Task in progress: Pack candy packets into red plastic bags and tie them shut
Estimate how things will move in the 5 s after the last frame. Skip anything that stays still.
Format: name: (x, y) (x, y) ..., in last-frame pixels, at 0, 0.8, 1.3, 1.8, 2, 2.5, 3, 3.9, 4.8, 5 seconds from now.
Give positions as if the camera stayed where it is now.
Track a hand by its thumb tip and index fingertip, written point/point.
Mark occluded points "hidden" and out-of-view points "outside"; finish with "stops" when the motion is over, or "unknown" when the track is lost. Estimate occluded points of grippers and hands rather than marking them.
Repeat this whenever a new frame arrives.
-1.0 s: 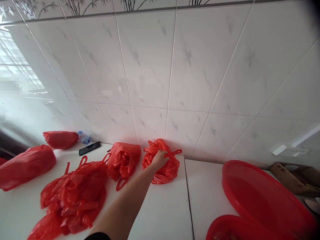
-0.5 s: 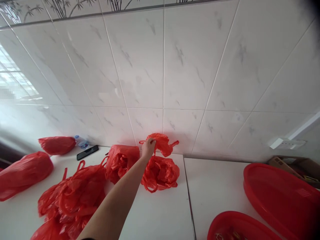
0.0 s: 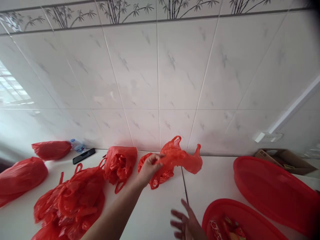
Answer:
red plastic bag: (181, 157) (174, 218) (180, 221) (186, 225) (184, 225) (182, 223) (179, 222) (175, 209) (172, 214) (167, 218)
red plastic bag: hidden hidden (155, 150) (159, 144) stops
bundle of red plastic bags: (155, 171) (155, 171) (155, 171) (155, 171) (156, 159) stops
left hand: (162, 164)/(160, 164) (154, 186)/(154, 186) (147, 151)/(143, 147) (160, 200)/(162, 190) (159, 187)/(159, 172) (164, 216)/(164, 189) (169, 223)/(173, 210) (168, 207)/(170, 203) (163, 230)/(162, 209) (146, 228)/(152, 222)
right hand: (186, 205)/(182, 193) (201, 209)/(193, 208) unknown

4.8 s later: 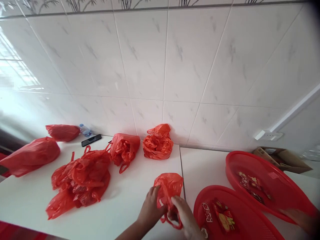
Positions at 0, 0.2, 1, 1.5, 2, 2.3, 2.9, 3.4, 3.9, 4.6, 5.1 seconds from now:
red plastic bag: (169, 190) (164, 193) (160, 188) (159, 195) (162, 192) (159, 186) (164, 188) (167, 184) (166, 186) (165, 185) (165, 194)
handful of candy packets: (222, 216) (222, 216) (222, 216) (222, 216) (222, 216) (217, 215) (208, 215) (205, 215) (201, 217) (181, 196) (164, 187)
left hand: (160, 203)/(160, 187) (145, 201)/(151, 197) (142, 206)/(142, 209) (130, 186)/(128, 191) (147, 188)/(146, 197) (150, 182)/(152, 185) (152, 182)/(152, 186) (151, 180)/(155, 179) (154, 186)/(153, 186) (161, 184)/(164, 183) (157, 191)/(162, 193)
right hand: (172, 195)/(173, 205) (176, 200)/(179, 211) (183, 200)/(184, 200) (186, 192)/(187, 190) (197, 175)/(196, 172) unknown

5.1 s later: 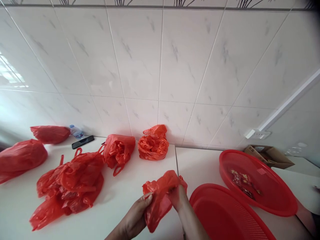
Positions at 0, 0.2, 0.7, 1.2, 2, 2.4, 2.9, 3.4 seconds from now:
red plastic bag: (161, 197) (158, 192) (157, 189) (154, 184) (157, 187) (160, 193) (160, 198) (160, 194)
handful of candy packets: (160, 189) (154, 186) (154, 186) (154, 184) (163, 186) hidden hidden hidden
left hand: (153, 194)/(158, 196) (143, 184)/(148, 182) (140, 184)/(141, 176) (129, 175)/(128, 163) (139, 176)/(138, 170) (151, 177)/(153, 174) (161, 188)/(161, 184) (158, 186)/(158, 189)
right hand: (172, 177)/(174, 183) (175, 180)/(174, 180) (172, 180)/(174, 175) (181, 171)/(182, 175) (181, 176)/(182, 180) (182, 163)/(172, 167) (159, 184)/(158, 193) (163, 181)/(156, 181)

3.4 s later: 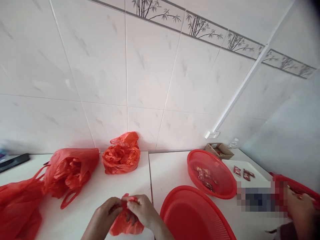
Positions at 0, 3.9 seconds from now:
red plastic bag: (126, 139) (128, 180)
left hand: (126, 208)/(126, 212) (105, 200)/(116, 187)
right hand: (130, 202)/(123, 203) (146, 193)/(135, 193)

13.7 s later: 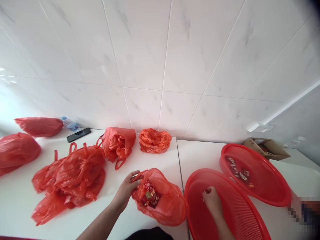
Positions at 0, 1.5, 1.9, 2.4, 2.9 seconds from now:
red plastic bag: (160, 197) (158, 185) (154, 190) (146, 209) (143, 199)
handful of candy packets: (150, 195) (146, 181) (149, 188) (146, 208) hidden
left hand: (143, 180)/(140, 172) (132, 178)/(132, 179) (138, 181)/(139, 179) (145, 184)/(145, 181) (138, 186)/(140, 188)

